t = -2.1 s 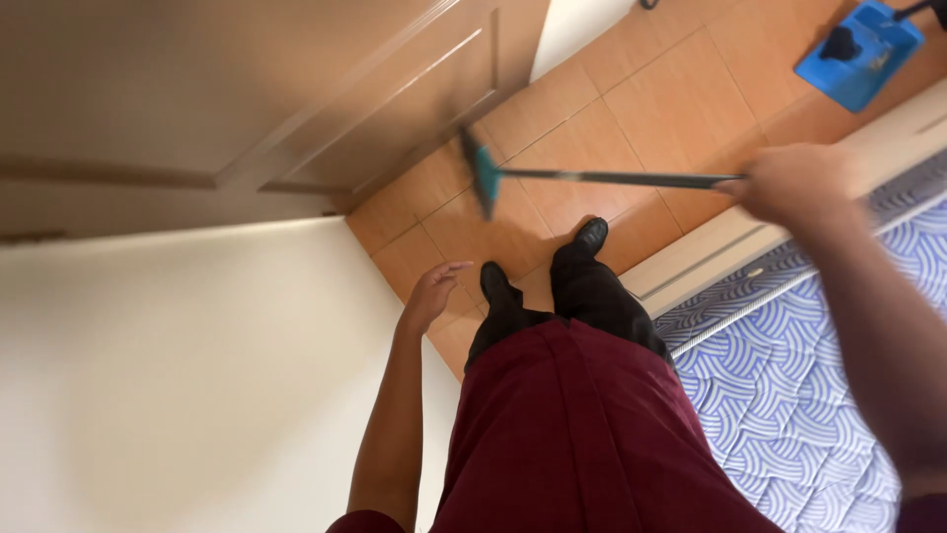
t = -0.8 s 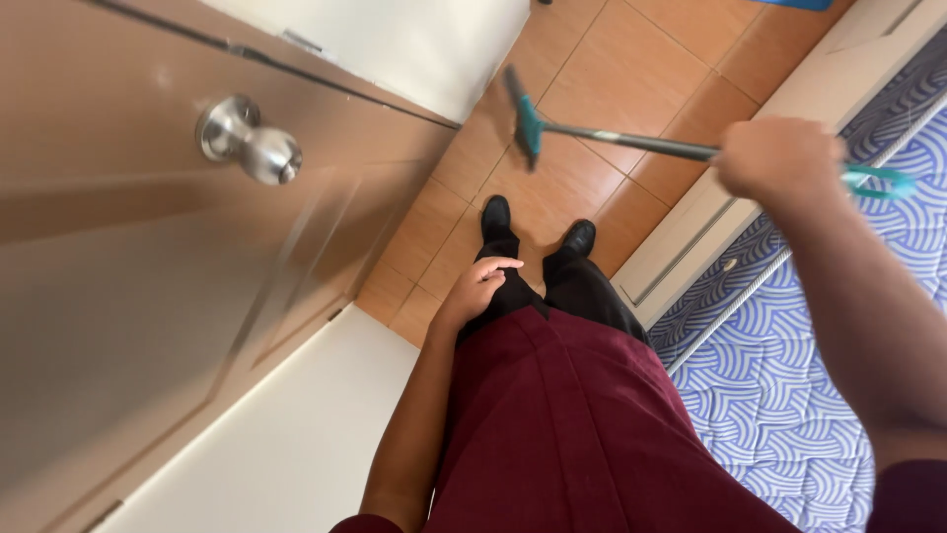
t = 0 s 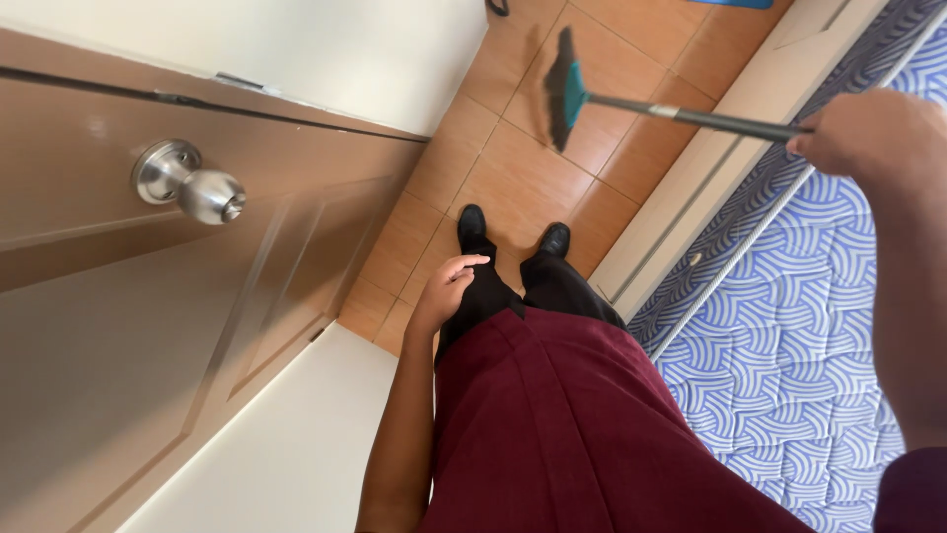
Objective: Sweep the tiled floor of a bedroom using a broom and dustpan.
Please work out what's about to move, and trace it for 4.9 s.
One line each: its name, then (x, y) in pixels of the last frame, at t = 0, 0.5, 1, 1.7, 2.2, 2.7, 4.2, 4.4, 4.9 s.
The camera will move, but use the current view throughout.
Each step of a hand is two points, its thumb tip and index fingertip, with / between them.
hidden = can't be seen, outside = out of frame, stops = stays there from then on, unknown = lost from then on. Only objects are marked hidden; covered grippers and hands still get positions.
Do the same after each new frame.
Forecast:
teal and gray broom: (673, 114) (726, 121) (768, 127) (636, 208) (721, 49) outside outside outside outside
left hand: (471, 275)/(485, 260) (511, 277)/(527, 262) (553, 198)/(573, 192) (545, 144)/(566, 151) (544, 111)/(566, 116) (588, 53)/(610, 48) (658, 6)/outside outside outside
right hand: (794, 144)/(813, 126) (803, 121)/(820, 114) (832, 211)/(839, 215) (631, 264)/(629, 272) (709, 96)/(702, 101) (819, 89)/(807, 107) outside outside outside

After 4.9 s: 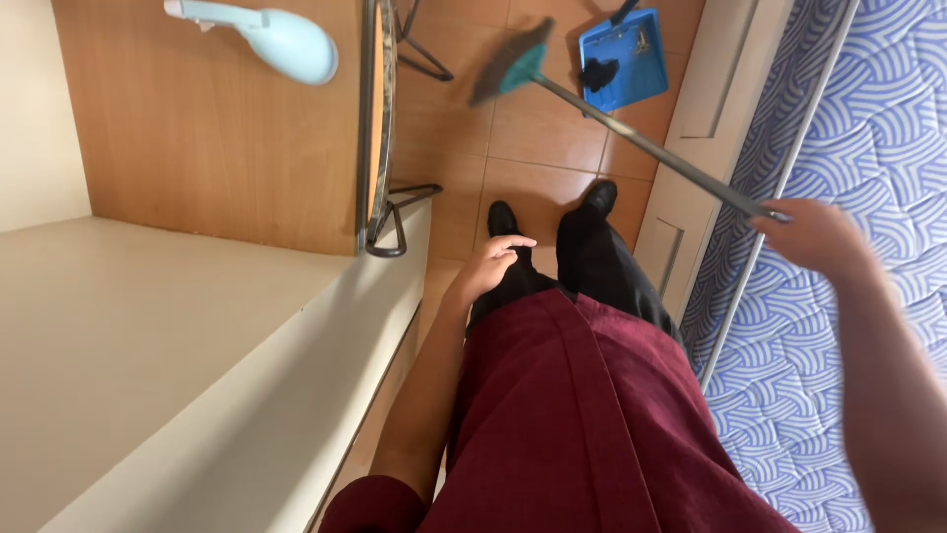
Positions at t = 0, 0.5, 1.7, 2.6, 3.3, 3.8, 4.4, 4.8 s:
teal and gray broom: (621, 129) (651, 71) outside outside (627, 158) (661, 244) (664, 180) (751, 25)
blue long-handled dustpan: (623, 61) (623, 61) (623, 61) (623, 61) (623, 61) (623, 61) (611, 64) (576, 47)
left hand: (516, 256)/(533, 245) (565, 191)/(581, 175) (506, 10)/(532, 0) (500, 21)/(523, 17) (595, 121)/(616, 113) outside outside outside
right hand: (753, 223)/(758, 214) (753, 131)/(756, 130) outside outside (669, 273)/(674, 261) (673, 422)/(678, 406) (612, 330)/(609, 329) (705, 144)/(711, 149)

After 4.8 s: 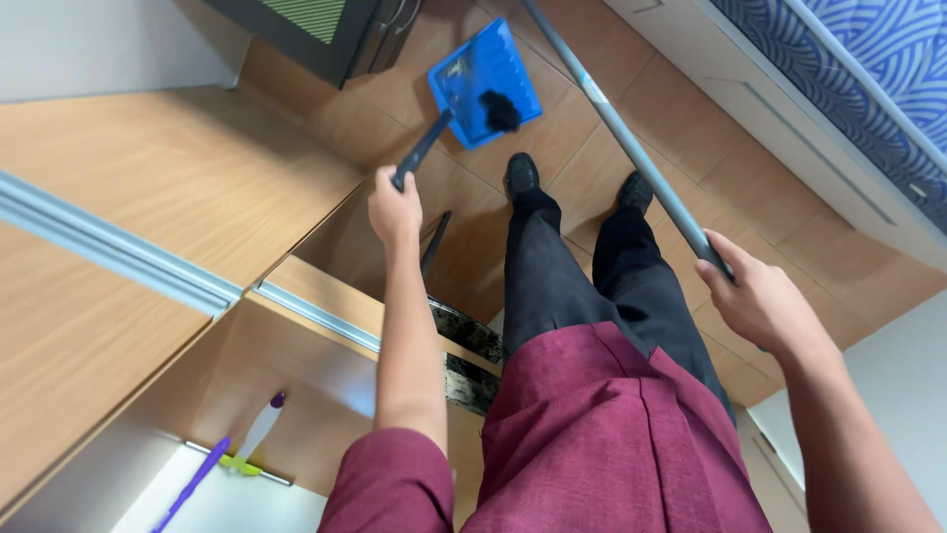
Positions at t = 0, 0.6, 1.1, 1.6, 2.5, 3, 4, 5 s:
teal and gray broom: (607, 113) (606, 173) (558, 214) (598, 230) (574, 229) (581, 154) (545, 231) (449, 178)
blue long-handled dustpan: (479, 89) (453, 148) (456, 153) (464, 136) (458, 139) (465, 136) (460, 139) (521, 191)
left hand: (410, 174)/(397, 171) (407, 253)/(397, 258) (416, 252)/(404, 254) (412, 237)/(398, 234) (414, 239)/(400, 237) (417, 239)/(405, 240) (421, 242)/(418, 242) (566, 312)/(577, 303)
right hand: (701, 265)/(707, 233) (683, 343)/(693, 308) (657, 334)/(660, 303) (638, 329)/(637, 342) (678, 336)/(674, 330) (638, 277)/(639, 258) (649, 332)/(657, 304) (592, 157)/(564, 128)

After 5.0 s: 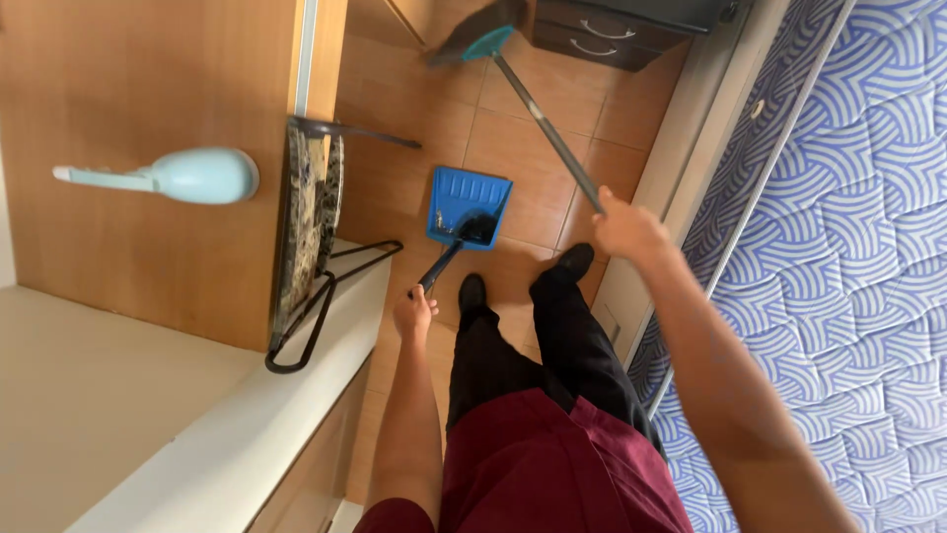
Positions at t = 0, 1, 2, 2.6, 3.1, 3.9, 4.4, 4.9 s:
teal and gray broom: (536, 114) (521, 279) (455, 347) (500, 213) (425, 264) (333, 208) (261, 128) (229, 82)
blue long-handled dustpan: (468, 209) (416, 261) (388, 277) (401, 255) (415, 273) (371, 257) (380, 247) (430, 236)
left hand: (418, 284)/(426, 291) (390, 329)/(394, 338) (380, 344)/(385, 349) (408, 329)/(417, 333) (451, 333)/(461, 329) (431, 285)/(441, 278) (430, 258)/(436, 252) (433, 247)/(444, 235)
right hand: (599, 226)/(606, 197) (537, 411)/(561, 386) (544, 468)/(546, 449) (580, 334)/(586, 314) (581, 280)/(593, 269) (423, 169)/(438, 159) (288, 47)/(303, 31) (242, 0)/outside

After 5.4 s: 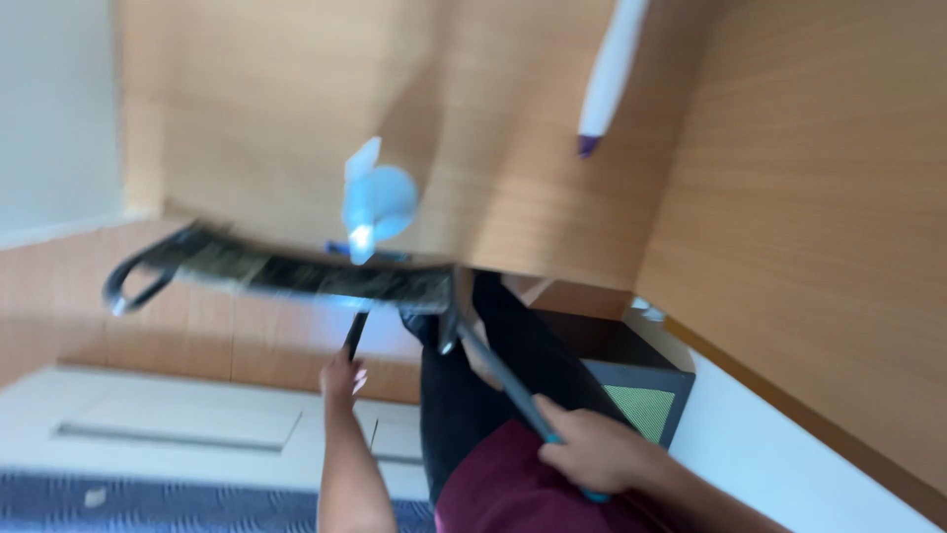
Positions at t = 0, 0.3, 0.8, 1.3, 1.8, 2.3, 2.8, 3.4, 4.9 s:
teal and gray broom: (485, 352) (412, 357) (315, 469) (308, 387) (406, 374) (391, 419) (498, 435) (431, 441) (243, 505)
blue long-handled dustpan: (358, 311) (338, 287) (314, 382) (313, 401) (315, 405) (319, 389) (324, 400) (318, 405) (318, 456)
left hand: (345, 349)/(355, 355) (353, 382)/(366, 385) (356, 443)/(368, 442) (372, 443)/(383, 442) (354, 466)/(366, 463) (358, 451)/(363, 448) (347, 469)/(351, 463) (347, 479)/(353, 471) (365, 517)/(372, 506)
right hand: (545, 452)/(542, 392) (508, 489)/(505, 417) outside/(426, 501) (413, 423)/(404, 392) (524, 471)/(523, 433) (470, 499)/(469, 460) outside outside/(579, 525) outside/(355, 496)

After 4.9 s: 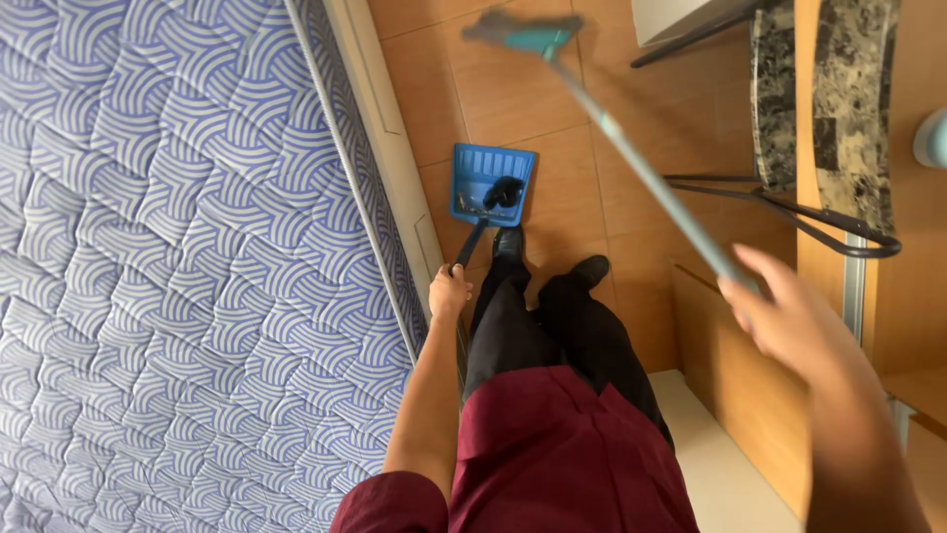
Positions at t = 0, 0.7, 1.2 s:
teal and gray broom: (621, 144) (575, 222) (492, 182)
blue long-handled dustpan: (491, 187) (471, 192) (462, 196)
right hand: (718, 285)/(730, 253) (706, 362)/(705, 317) (566, 284)/(568, 248)

